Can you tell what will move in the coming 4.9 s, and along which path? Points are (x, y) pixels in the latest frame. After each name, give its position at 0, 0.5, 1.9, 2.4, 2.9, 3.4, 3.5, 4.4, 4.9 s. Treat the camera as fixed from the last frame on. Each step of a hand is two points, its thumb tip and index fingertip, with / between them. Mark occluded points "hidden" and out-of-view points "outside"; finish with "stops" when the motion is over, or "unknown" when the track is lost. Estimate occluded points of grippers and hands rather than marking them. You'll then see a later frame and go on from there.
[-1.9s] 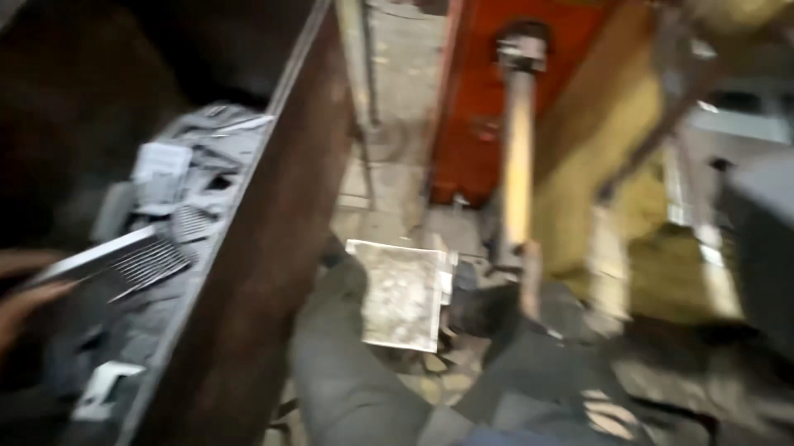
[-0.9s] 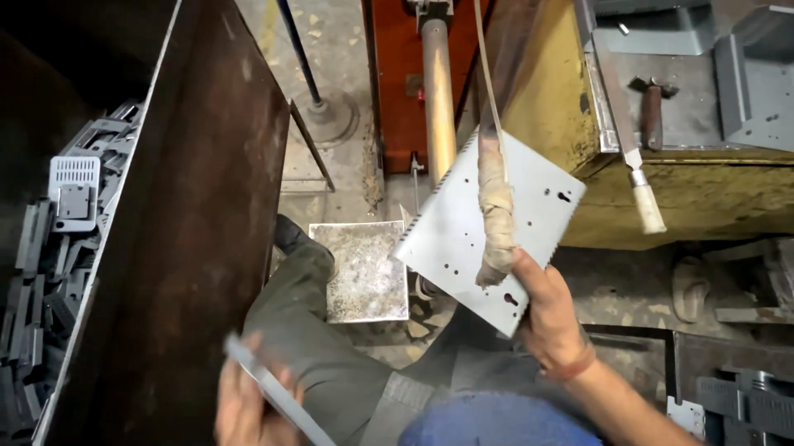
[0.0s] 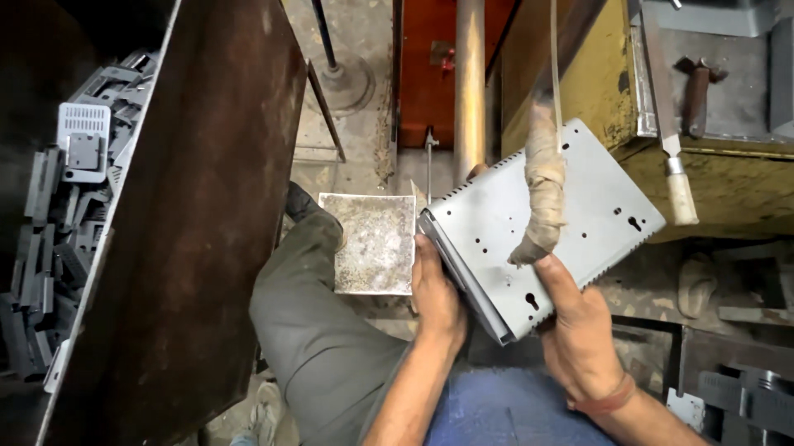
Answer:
grey vented metal casing: (543, 229) (546, 216) (543, 170) (552, 160) (537, 154) (546, 160) (542, 160) (518, 163) (498, 163)
small slotted metal end panel: (463, 279) (455, 274) (463, 206) (461, 206) hidden hidden hidden hidden (465, 266)
left hand: (417, 243)/(448, 227) (410, 233)/(451, 239) (505, 248)/(424, 168) (503, 246)/(427, 162) (448, 231)/(422, 177) (462, 267)/(477, 235) (460, 269)/(476, 237) (450, 267)/(440, 242) (432, 266)/(416, 217)
right hand: (548, 266)/(529, 262) (540, 266)/(525, 259) (553, 201)/(534, 215) (558, 196)/(537, 217) (572, 185)/(556, 208) (592, 170)/(575, 158) (589, 171)/(573, 155) (558, 177)/(561, 171) (547, 205)/(543, 185)

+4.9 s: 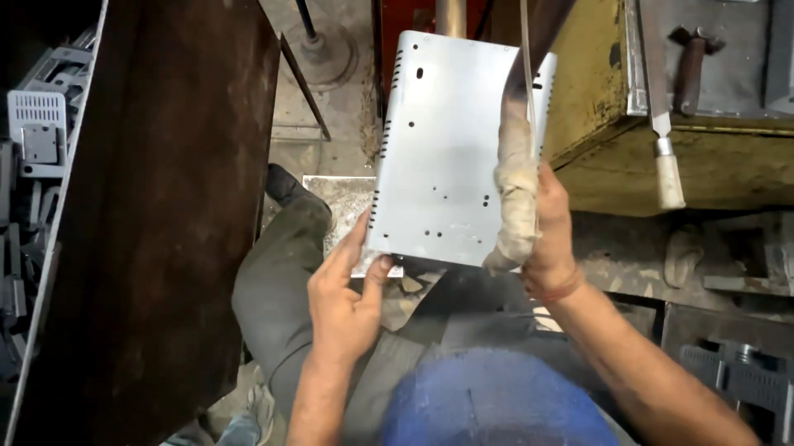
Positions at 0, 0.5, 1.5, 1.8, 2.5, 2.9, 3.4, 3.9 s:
grey vented metal casing: (457, 151) (462, 226) (537, 213) (535, 206) (522, 256) (454, 350) (377, 213) (367, 175)
small slotted metal end panel: (428, 264) (421, 249) (439, 246) (435, 242) (437, 295) (510, 371) (475, 241) (451, 231)
left hand: (391, 267)/(370, 216) (441, 254)/(397, 187) (470, 281)/(454, 210) (463, 277)/(452, 200) (380, 260)/(373, 209) (397, 357)/(403, 364) (434, 211)/(410, 220) (426, 181)/(405, 182)
right hand: (514, 192)/(510, 170) (454, 269)/(493, 174) (519, 266)/(503, 221) (509, 259)/(488, 212) (518, 301)/(517, 269) (610, 343)/(585, 230) (460, 285)/(469, 218) (459, 258)/(462, 205)

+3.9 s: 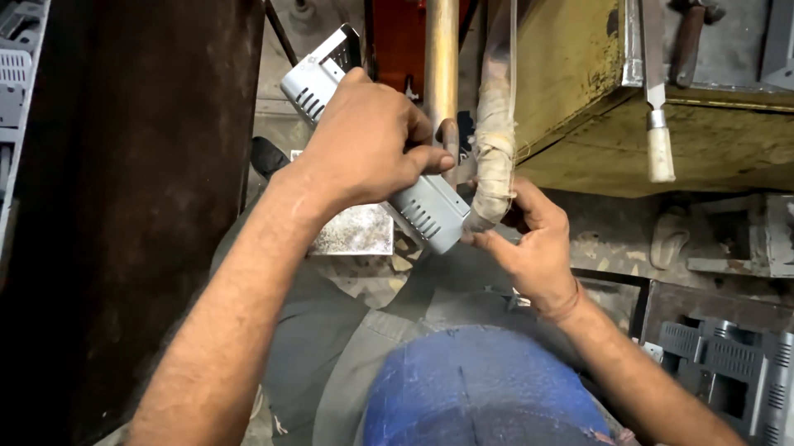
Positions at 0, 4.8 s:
grey vented metal casing: (778, 40) (740, 28)
left hand: (442, 158)/(418, 159) outside
right hand: (469, 241)/(476, 187) (766, 48)/(764, 18)

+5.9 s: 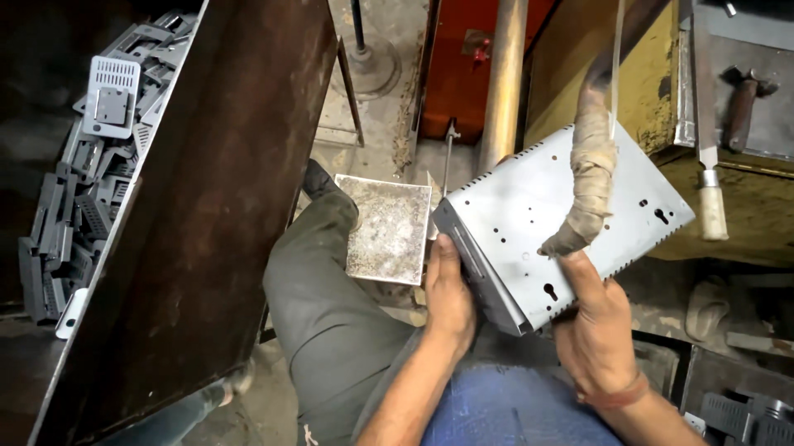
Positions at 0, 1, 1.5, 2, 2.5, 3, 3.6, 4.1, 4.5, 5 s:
grey vented metal casing: (564, 223) (590, 186) (585, 171) (581, 169) (573, 175) (577, 159) (551, 163) (545, 165) (533, 177) (527, 232)
small slotted metal end panel: (478, 270) (495, 218) (492, 204) (487, 206) (520, 270) hidden hidden hidden (504, 276) (485, 245)
left hand: (439, 240)/(458, 226) (541, 264)/(463, 171) (534, 251)/(466, 160) (530, 250)/(460, 163) (492, 254)/(482, 204) (488, 261)/(511, 230) (463, 264)/(479, 230) (438, 264)/(455, 212) (487, 270)/(469, 207) (519, 210)/(501, 166)
right hand: (573, 258)/(552, 251) (581, 221)/(561, 241) (582, 219)/(562, 215) (588, 217)/(568, 213) (621, 200)/(606, 200) (622, 168)/(599, 162) (601, 177)/(585, 170) (596, 195)/(583, 183) (575, 204)/(573, 187) (509, 277)/(544, 181)

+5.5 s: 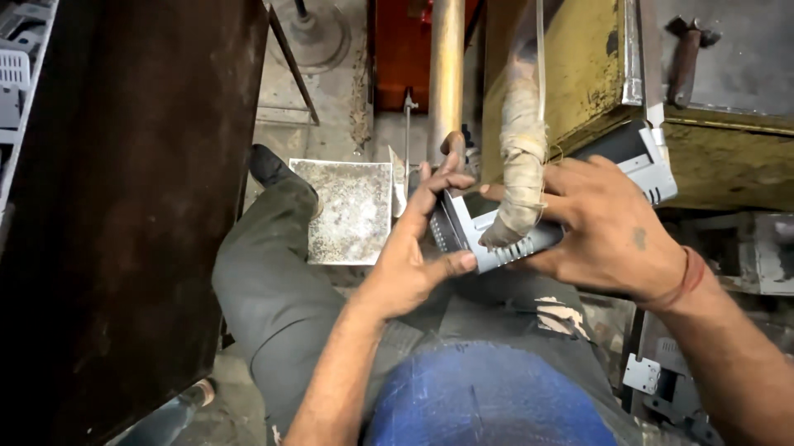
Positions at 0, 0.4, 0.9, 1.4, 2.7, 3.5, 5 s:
grey vented metal casing: (558, 201) (555, 199) (550, 189) (562, 223) (370, 153) (368, 166) outside
small slotted metal end panel: (449, 230) (449, 230) (445, 224) (448, 257) (466, 211) hidden outside
left hand: (477, 268)/(471, 188) (471, 268)/(466, 190) (464, 263)/(468, 176) (434, 253)/(423, 178) (431, 164)/(421, 166) (440, 179)/(411, 190) unknown
right hand: (520, 256)/(492, 195) (529, 256)/(500, 198) (520, 245)/(484, 191) (527, 273)/(519, 240) (464, 239)/(476, 182) (491, 227)/(491, 189) outside

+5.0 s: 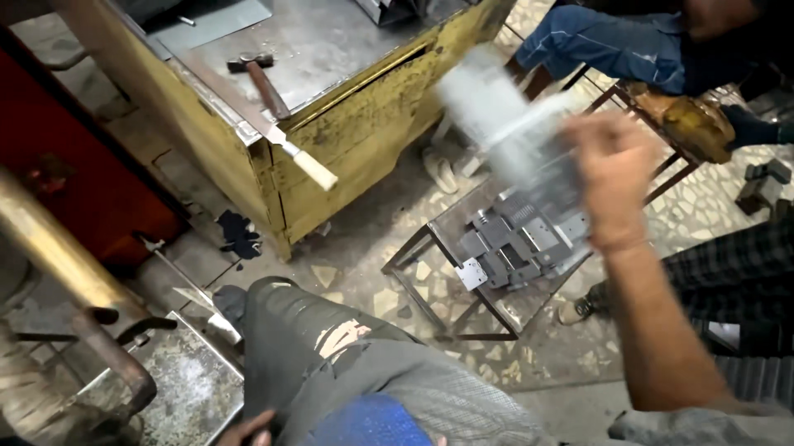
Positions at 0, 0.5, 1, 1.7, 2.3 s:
grey vented metal casing: (509, 121) (581, 199) (559, 211) hidden hidden
small slotted metal end panel: (540, 155) (550, 217) (536, 211) hidden hidden
right hand: (568, 128)/(570, 141) (684, 218)/(665, 202) unknown

